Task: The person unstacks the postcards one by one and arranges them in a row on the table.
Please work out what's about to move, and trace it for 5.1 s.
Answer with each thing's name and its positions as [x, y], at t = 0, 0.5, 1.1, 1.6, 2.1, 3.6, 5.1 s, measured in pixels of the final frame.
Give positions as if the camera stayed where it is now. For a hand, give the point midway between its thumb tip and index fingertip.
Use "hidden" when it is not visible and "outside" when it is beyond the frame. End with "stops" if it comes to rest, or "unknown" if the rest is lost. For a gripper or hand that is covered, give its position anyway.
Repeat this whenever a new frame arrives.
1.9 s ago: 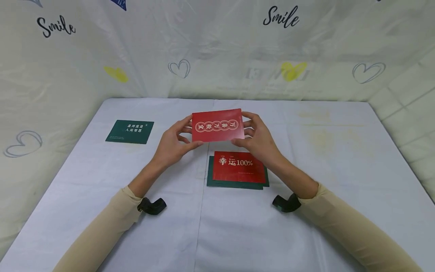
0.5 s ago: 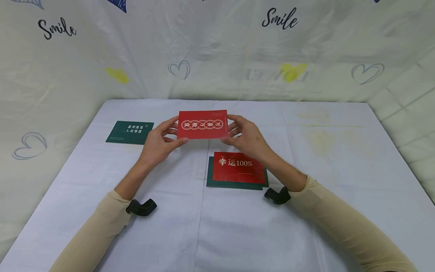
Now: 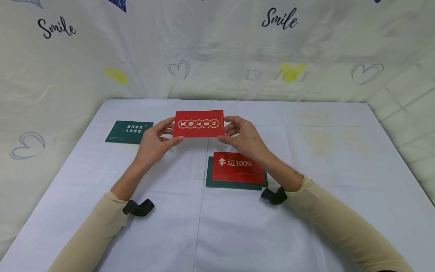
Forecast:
red postcard with circle pattern: [199, 124] [197, 123] [192, 123] [188, 123] [184, 122] [173, 125] [171, 132]
left hand: [184, 126] [181, 126] [177, 126] [173, 126] [169, 126] [159, 128] [159, 135]
right hand: [227, 128] [225, 127] [220, 127] [215, 126] [211, 125] [196, 130] [194, 137]

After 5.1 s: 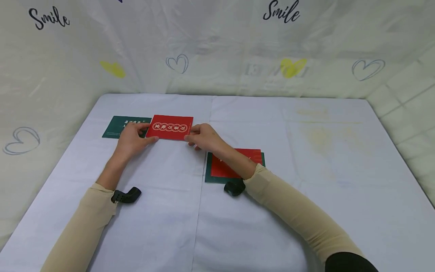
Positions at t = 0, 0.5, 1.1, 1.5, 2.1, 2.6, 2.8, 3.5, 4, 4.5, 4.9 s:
left hand: [157, 131] [157, 131] [157, 133] [157, 133] [162, 128] [180, 126] [187, 126] [205, 133] [215, 138] [223, 145] [226, 150]
right hand: [192, 133] [193, 133] [193, 133] [194, 134] [193, 127] [206, 124] [209, 124] [223, 122] [236, 124] [246, 128] [250, 133]

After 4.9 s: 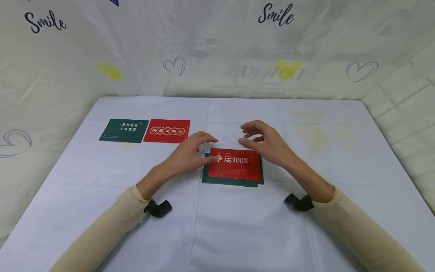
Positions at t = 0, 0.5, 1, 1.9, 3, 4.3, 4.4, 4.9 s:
red 幸运100% postcard: [235, 165] [235, 165] [235, 165] [234, 164] [233, 167] [233, 165] [233, 163] [231, 152]
left hand: [223, 151] [225, 156] [226, 160] [226, 163] [226, 167] [226, 166] [225, 164] [223, 155]
right hand: [247, 135] [249, 143] [250, 153] [248, 164] [246, 170] [249, 168] [249, 166] [249, 156]

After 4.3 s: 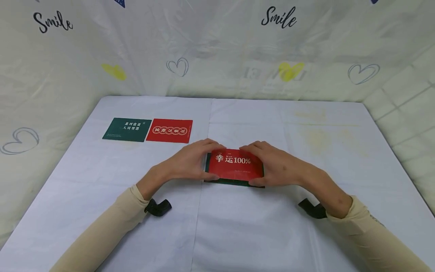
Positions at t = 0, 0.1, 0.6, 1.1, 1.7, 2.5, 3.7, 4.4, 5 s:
red 幸运100% postcard: [235, 165] [235, 162] [233, 152] [232, 149] [228, 142] [222, 135] [216, 131] stops
left hand: [228, 165] [227, 164] [225, 155] [223, 150] [218, 142] [209, 136] [204, 132] stops
right hand: [251, 168] [251, 166] [251, 156] [251, 151] [249, 147] [243, 141] [235, 136] stops

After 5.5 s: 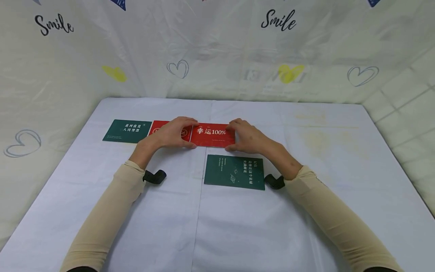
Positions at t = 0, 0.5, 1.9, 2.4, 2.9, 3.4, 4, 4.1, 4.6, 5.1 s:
left hand: [202, 136] [203, 136] [219, 140] [225, 152] [227, 158] [228, 163] [229, 168] stops
right hand: [232, 140] [232, 140] [241, 147] [244, 155] [245, 166] [247, 172] [245, 174] [245, 174] [245, 173] [245, 169]

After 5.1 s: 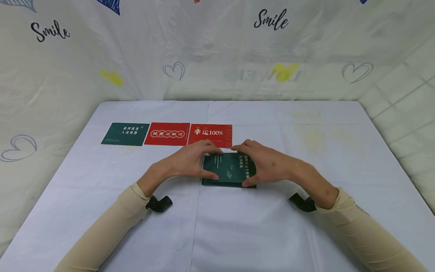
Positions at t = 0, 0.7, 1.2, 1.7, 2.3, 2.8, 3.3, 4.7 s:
green postcard with planet drawing: [231, 168] [233, 162] [236, 151] [237, 140] [237, 129] [242, 127] [246, 121] [253, 121]
left hand: [226, 168] [226, 165] [227, 156] [227, 145] [228, 137] [232, 133] [233, 127] [239, 123]
right hand: [242, 168] [243, 163] [248, 151] [255, 139] [259, 131] [260, 128] [265, 124] [276, 121]

